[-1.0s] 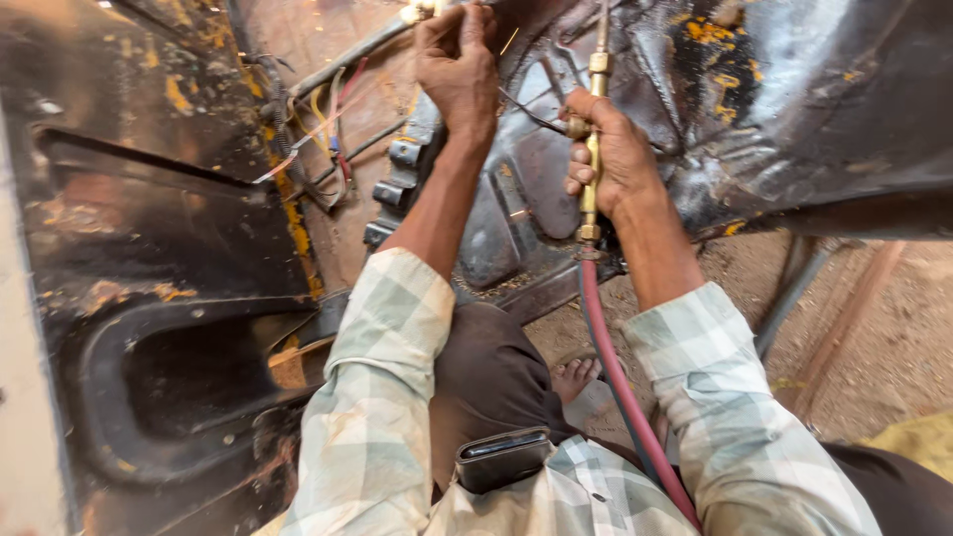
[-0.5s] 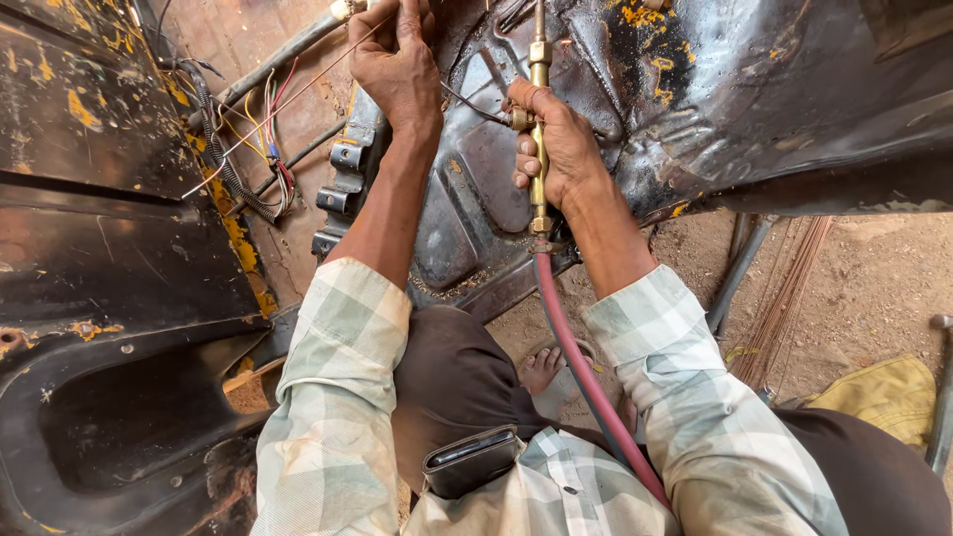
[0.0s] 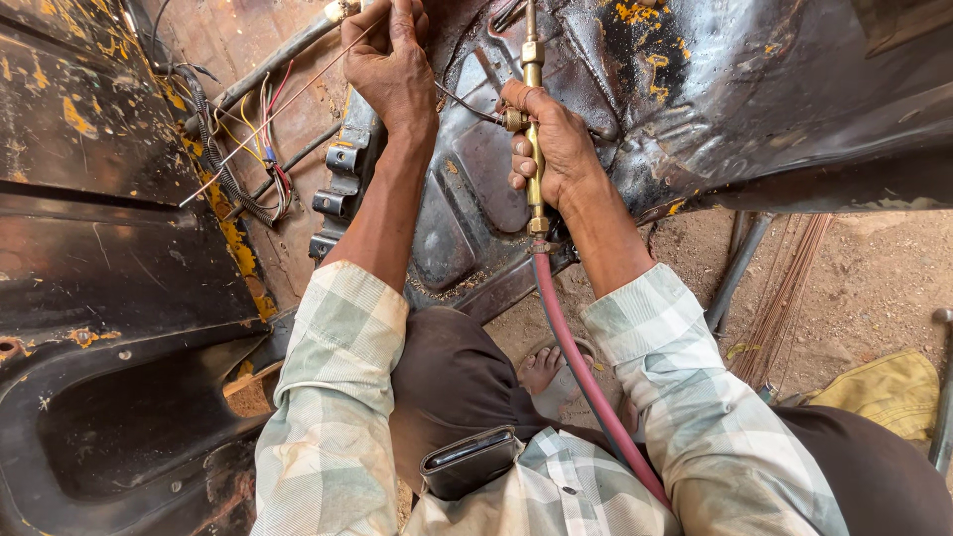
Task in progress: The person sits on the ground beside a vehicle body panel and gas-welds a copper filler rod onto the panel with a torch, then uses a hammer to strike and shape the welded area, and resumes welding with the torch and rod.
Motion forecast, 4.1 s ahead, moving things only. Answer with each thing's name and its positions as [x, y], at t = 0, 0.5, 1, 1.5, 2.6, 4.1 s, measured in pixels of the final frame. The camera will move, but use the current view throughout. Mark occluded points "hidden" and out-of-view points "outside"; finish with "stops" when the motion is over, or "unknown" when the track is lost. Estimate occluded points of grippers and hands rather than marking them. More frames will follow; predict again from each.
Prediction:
thin copper filler rod: [289, 104] [291, 101] [295, 99] [274, 82] [277, 77] [282, 81]

